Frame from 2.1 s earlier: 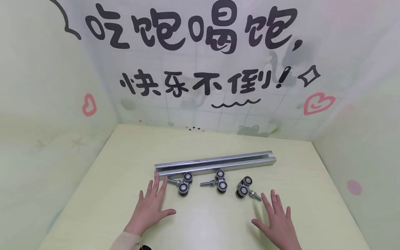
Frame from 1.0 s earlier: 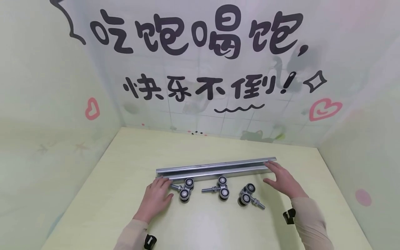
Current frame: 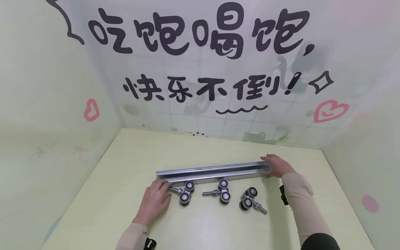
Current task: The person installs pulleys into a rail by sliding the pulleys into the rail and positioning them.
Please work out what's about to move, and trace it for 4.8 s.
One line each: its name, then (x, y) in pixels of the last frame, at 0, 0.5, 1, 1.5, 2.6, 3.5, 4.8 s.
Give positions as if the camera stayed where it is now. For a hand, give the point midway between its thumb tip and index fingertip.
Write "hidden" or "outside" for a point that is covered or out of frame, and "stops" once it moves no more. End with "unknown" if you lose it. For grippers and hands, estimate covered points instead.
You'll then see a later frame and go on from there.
four-wheel pulley with bolt: (184, 192) (184, 192) (184, 192) (184, 192) (185, 192) (188, 193) (197, 195)
left hand: (166, 188) (168, 191) (169, 189) (169, 189) (168, 189) (171, 190) (194, 189)

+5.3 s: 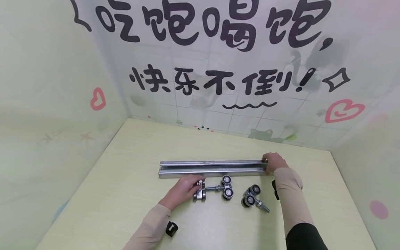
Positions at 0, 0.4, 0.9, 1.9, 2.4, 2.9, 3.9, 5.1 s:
four-wheel pulley with bolt: (199, 190) (199, 189) (200, 190) (199, 190) (199, 192) (195, 192) (192, 192) (190, 192)
left hand: (198, 182) (197, 185) (197, 185) (197, 185) (195, 187) (190, 189) (188, 189) (187, 190)

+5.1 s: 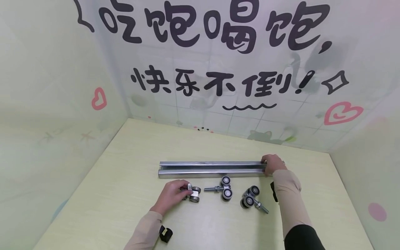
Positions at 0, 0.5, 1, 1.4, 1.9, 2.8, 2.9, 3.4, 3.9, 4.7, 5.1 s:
four-wheel pulley with bolt: (190, 192) (187, 190) (172, 186) (158, 185) (146, 184) (144, 173) (144, 172) (149, 169) (153, 168) (159, 167) (160, 167)
left hand: (186, 190) (182, 187) (168, 184) (152, 183) (141, 180) (138, 170) (138, 168) (143, 165) (147, 164) (154, 164) (154, 164)

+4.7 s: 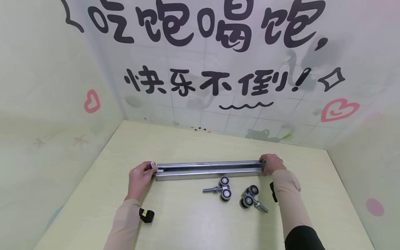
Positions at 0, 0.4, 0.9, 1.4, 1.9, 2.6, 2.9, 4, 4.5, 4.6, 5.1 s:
four-wheel pulley with bolt: (156, 169) (157, 169) (158, 169) (164, 168) (169, 167) stops
left hand: (151, 166) (151, 166) (153, 166) (159, 166) (164, 165) (166, 166) (164, 167) (163, 173) stops
right hand: (256, 167) (256, 167) (256, 167) (256, 167) (256, 167) (256, 167) (256, 167) (255, 169) (212, 160) (201, 161) (166, 163)

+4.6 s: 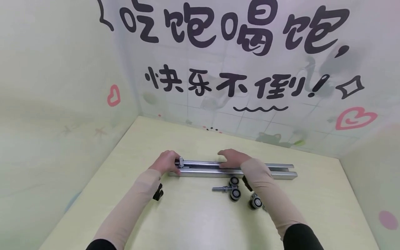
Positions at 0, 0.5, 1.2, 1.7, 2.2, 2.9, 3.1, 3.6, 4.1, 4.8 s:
four-wheel pulley with bolt: (182, 165) (182, 165) (182, 164) (183, 164) (193, 164) (203, 165) (207, 164) (211, 165) stops
right hand: (213, 160) (180, 159) (175, 158) (178, 157) (189, 157) (201, 157) (206, 158) (210, 158) (214, 158) (213, 155)

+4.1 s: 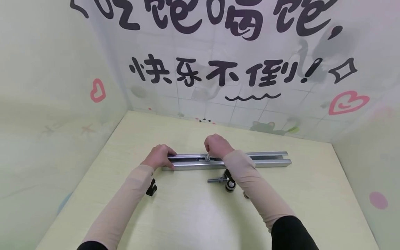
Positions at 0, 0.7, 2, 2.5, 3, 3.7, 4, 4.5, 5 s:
four-wheel pulley with bolt: (208, 158) (207, 158) (225, 157) (235, 157) (244, 157) (254, 156) (259, 156) (265, 156) (274, 156)
right hand: (207, 151) (205, 149) (224, 151) (236, 151) (245, 151) (255, 150) (261, 150) (268, 150) (278, 150)

